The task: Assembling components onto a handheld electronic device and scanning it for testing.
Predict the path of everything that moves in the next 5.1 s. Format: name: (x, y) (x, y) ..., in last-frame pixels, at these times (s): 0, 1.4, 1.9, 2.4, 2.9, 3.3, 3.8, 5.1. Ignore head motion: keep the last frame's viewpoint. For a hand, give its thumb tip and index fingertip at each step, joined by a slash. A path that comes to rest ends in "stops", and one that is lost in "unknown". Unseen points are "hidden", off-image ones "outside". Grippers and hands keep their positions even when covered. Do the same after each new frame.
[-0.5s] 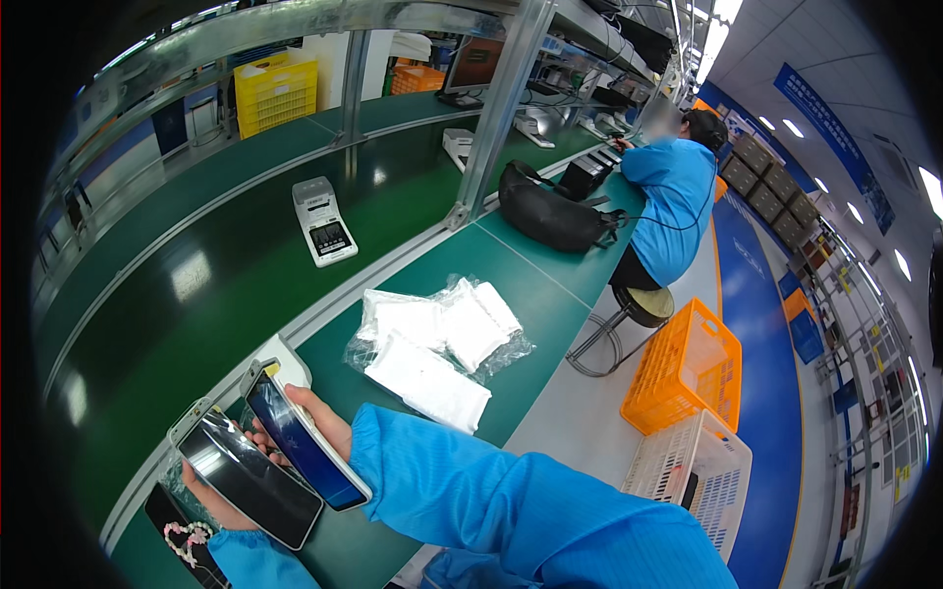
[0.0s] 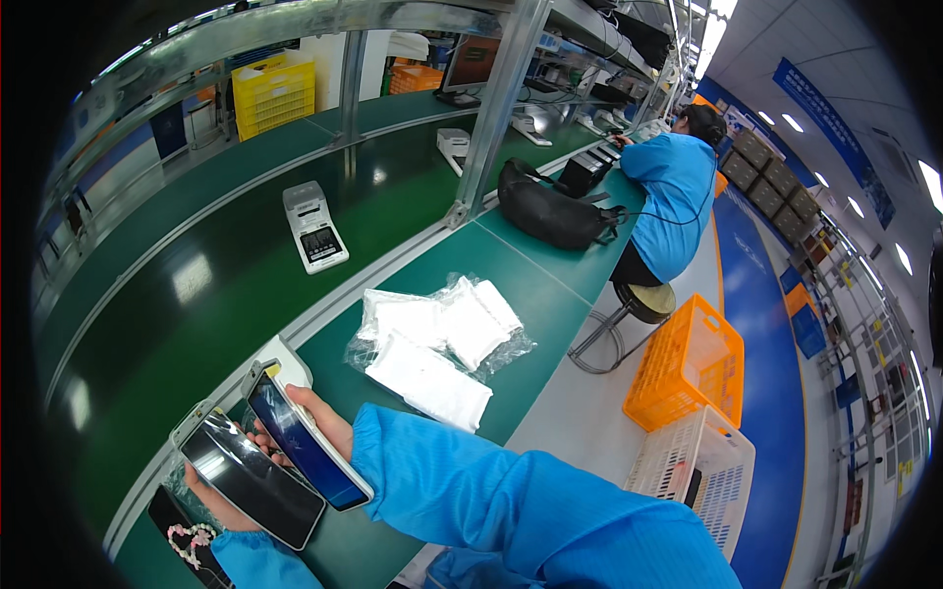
white handheld terminal with dark screen: (248, 474) (251, 477) (249, 479) (250, 478) (248, 481) (246, 480) (275, 438) (264, 448)
white handheld terminal with blue screen: (304, 433) (313, 431) (317, 428) (315, 431) (313, 433) (303, 426) (305, 425) (314, 417)
left hand: (186, 452)/(233, 423) (193, 456)/(240, 425) (192, 460)/(234, 420) (194, 458)/(250, 424) (190, 457)/(245, 425) (187, 458)/(231, 427) (213, 431)/(237, 407) (263, 446)/(220, 433)
right hand: (286, 381)/(256, 426) (316, 362)/(266, 407) (316, 363)/(268, 402) unknown

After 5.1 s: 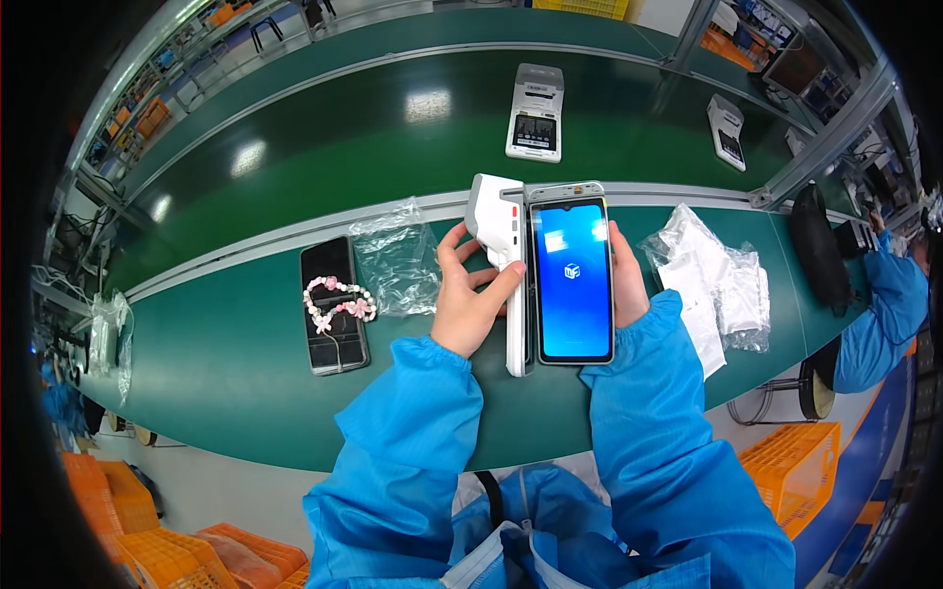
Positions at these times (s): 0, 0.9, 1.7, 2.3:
white handheld terminal with dark screen: (508, 268) (490, 287) (463, 297) (452, 309)
left hand: (523, 265)/(461, 227) (464, 271)/(442, 229) (418, 245)/(403, 226) (400, 361)/(392, 352)
right hand: (607, 222)/(558, 225) (601, 222)/(555, 222) (609, 232)/(591, 259) (630, 343)/(630, 318)

